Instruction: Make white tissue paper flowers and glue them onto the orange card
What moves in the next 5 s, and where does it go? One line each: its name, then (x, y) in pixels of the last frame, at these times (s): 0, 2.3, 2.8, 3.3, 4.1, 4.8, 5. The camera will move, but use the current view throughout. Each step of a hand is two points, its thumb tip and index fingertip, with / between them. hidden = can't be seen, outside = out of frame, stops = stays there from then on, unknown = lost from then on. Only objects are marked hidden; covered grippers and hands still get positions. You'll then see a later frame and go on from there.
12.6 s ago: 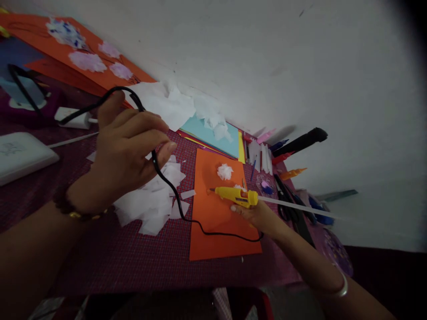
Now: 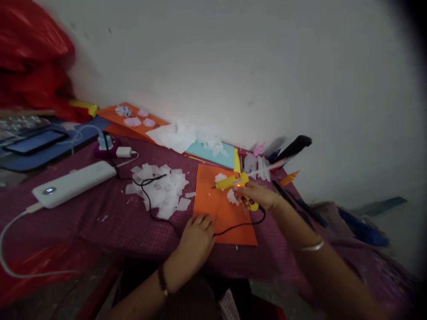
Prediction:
yellow hot glue gun: (236, 181) (150, 130) stops
black glue gun power cord: (149, 204) (128, 177) (141, 162) (144, 160) (148, 156) stops
thin wooden stick: hidden hidden hidden (245, 189) (241, 198) (255, 201) (255, 199)
left hand: (214, 237)/(217, 228) (147, 131)/(137, 131) (145, 124)/(146, 124) (173, 144)/(170, 145) (147, 202)/(145, 204) (191, 207)/(183, 203) (180, 204)/(180, 204)

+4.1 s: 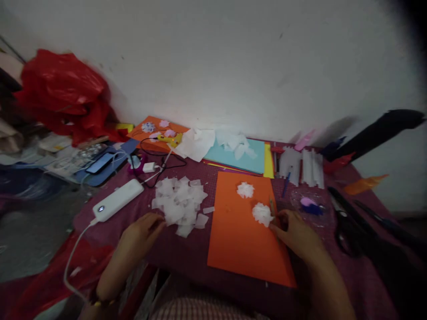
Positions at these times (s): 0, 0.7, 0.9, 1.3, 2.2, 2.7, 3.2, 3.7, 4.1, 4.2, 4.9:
thin wooden stick: (274, 213) (293, 220) (293, 219) (286, 209) (259, 207) (277, 206) (260, 199) (246, 189) (242, 189) stops
white tissue paper square: (201, 221) (200, 221) (198, 217) (207, 241) (221, 198) (222, 188) (227, 193) (228, 198) (229, 199) (230, 200) (229, 203)
left hand: (162, 223)/(163, 222) (206, 227)/(198, 222) (195, 221)/(196, 222) (207, 246)/(205, 243) (225, 195)/(218, 195) (222, 188)/(220, 192) (225, 195)/(227, 198) (226, 200)/(224, 206) (226, 199)/(226, 203) (225, 198)/(225, 202) (228, 201)/(227, 206)
right hand: (273, 223)/(277, 219) (291, 219)/(287, 214) (295, 218)/(293, 214) (290, 221)/(293, 220) (245, 204)/(250, 203) (261, 201)/(256, 201) (256, 198)/(250, 198) (245, 187)/(240, 189) (242, 187)/(237, 191) stops

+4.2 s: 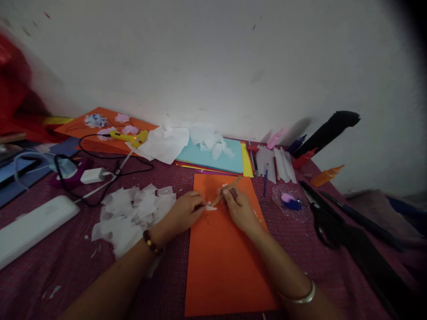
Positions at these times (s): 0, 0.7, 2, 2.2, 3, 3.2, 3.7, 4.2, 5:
thin wooden stick: (226, 191) (225, 193) (229, 199) (226, 201) (230, 199) (229, 201) (235, 197) stops
left hand: (205, 207)/(206, 212) (209, 210)/(207, 216) (182, 228)/(178, 226) (185, 225)/(179, 225) (177, 219)/(179, 220) (186, 226)/(184, 227) (167, 188)/(173, 179) (174, 208)/(173, 208) (159, 182)/(159, 182)
right hand: (224, 190)/(219, 196) (222, 190)/(218, 197) (227, 199)/(222, 203) (223, 201)/(219, 205) (227, 200)/(221, 202) (227, 201)/(222, 204) (233, 197)/(228, 197) (232, 198)/(227, 198) (236, 197)/(230, 198)

